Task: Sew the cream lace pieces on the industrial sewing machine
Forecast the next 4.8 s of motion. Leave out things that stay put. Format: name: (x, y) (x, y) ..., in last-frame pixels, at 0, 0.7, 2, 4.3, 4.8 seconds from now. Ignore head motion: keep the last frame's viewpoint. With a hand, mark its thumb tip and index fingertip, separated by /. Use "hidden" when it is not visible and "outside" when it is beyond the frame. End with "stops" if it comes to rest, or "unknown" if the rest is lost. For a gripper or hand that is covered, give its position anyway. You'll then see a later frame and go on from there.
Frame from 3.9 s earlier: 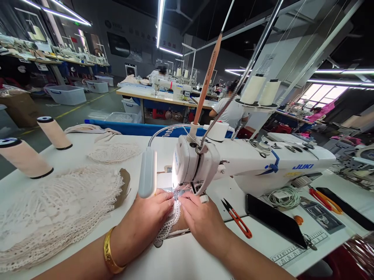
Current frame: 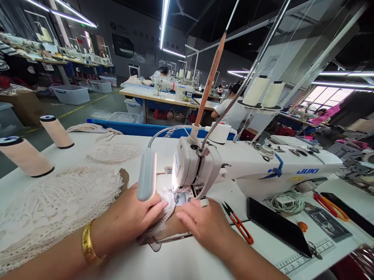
cream lace piece: (164, 209) (179, 214) (182, 202) hidden (120, 159)
left hand: (164, 200)/(153, 213) (173, 217)/(175, 231) (168, 211)/(178, 217) unknown
right hand: (181, 209)/(188, 217) (194, 217)/(184, 221) (195, 212)/(184, 214) unknown

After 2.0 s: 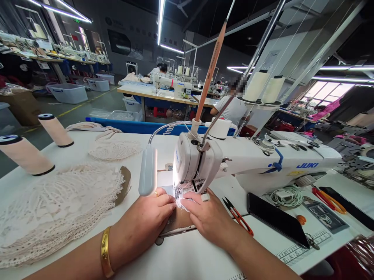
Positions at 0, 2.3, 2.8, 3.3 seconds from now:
cream lace piece: (182, 198) hidden (120, 157) (112, 152)
cream lace piece: (67, 196) (67, 196) (67, 196) (38, 226)

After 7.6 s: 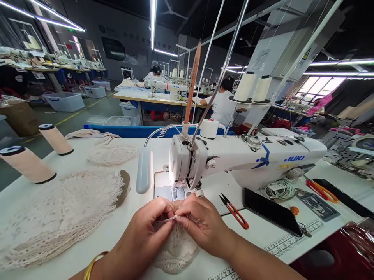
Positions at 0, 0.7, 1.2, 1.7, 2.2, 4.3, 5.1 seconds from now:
cream lace piece: (175, 244) (176, 245) (178, 248) (178, 238) (179, 229) (180, 204) (177, 203)
left hand: (171, 218)/(171, 223) (174, 217)/(179, 211) (178, 213)/(168, 227) (171, 209)/(173, 220) (170, 210)/(176, 209) (170, 212)/(167, 219) (176, 210)/(170, 220)
right hand: (178, 216)/(177, 219) (180, 217)/(178, 222) (180, 213)/(182, 219) (180, 208)/(177, 205) (185, 203)/(176, 204) unknown

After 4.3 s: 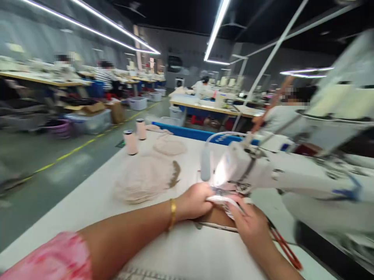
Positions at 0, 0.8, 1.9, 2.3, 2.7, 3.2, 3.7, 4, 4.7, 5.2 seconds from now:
cream lace piece: (223, 201) (221, 199) (221, 200) (221, 194) (219, 197) (218, 192) (217, 188) (214, 185) (208, 186) (220, 213)
left hand: (212, 204)/(210, 208) (220, 204)/(213, 210) (215, 197)/(217, 209) (221, 197)/(212, 209) (214, 204)/(220, 219) (211, 200)/(217, 210) (211, 198)/(218, 207) (210, 194)/(215, 201) (212, 196)/(207, 191) (213, 199)/(207, 208)

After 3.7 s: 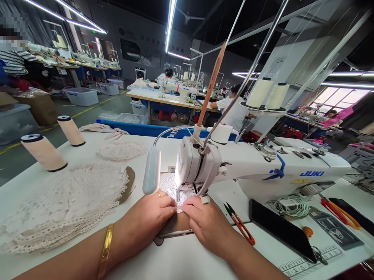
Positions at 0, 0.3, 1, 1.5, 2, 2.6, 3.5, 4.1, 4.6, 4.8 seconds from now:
cream lace piece: (177, 194) (175, 190) (167, 193) (180, 223) (180, 220) (178, 210) (178, 196) (174, 191) (160, 212) (156, 221)
left hand: (169, 209)/(179, 216) (169, 203)/(176, 209) (172, 204)/(167, 199) (171, 210)/(165, 223) (176, 215)/(178, 224) (170, 217)/(178, 228) (171, 212)/(175, 222) unknown
right hand: (195, 216)/(182, 217) (195, 212)/(181, 208) (191, 212)/(176, 206) (198, 212)/(192, 219) (191, 221)/(180, 226) (193, 219)/(181, 224) (194, 218)/(178, 218) (193, 211)/(178, 197) (179, 226)/(161, 215) (173, 243)/(155, 239)

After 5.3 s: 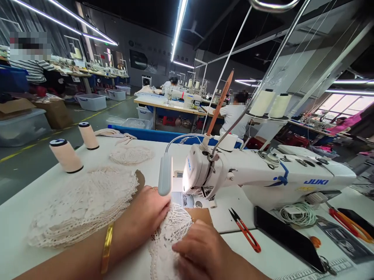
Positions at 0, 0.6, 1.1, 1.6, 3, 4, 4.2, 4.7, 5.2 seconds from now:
cream lace piece: (171, 237) (186, 247) (184, 247) (188, 252) (191, 227) (192, 216) (193, 212) (191, 201) (191, 209)
left hand: (167, 200)/(162, 212) (175, 210)/(187, 207) (176, 208)/(183, 216) (182, 215)/(188, 224) (176, 214)/(183, 223) (179, 211)/(181, 219) (183, 211)/(182, 218) (183, 208)/(185, 212) (179, 218)/(182, 231)
right hand: (178, 263)/(174, 251) (193, 215)/(188, 217) (191, 217)/(188, 219) (198, 227)/(192, 227) (195, 216)/(186, 216) (196, 209)/(187, 207) (190, 217)/(187, 206) (195, 204)/(192, 210) (189, 235)/(191, 230)

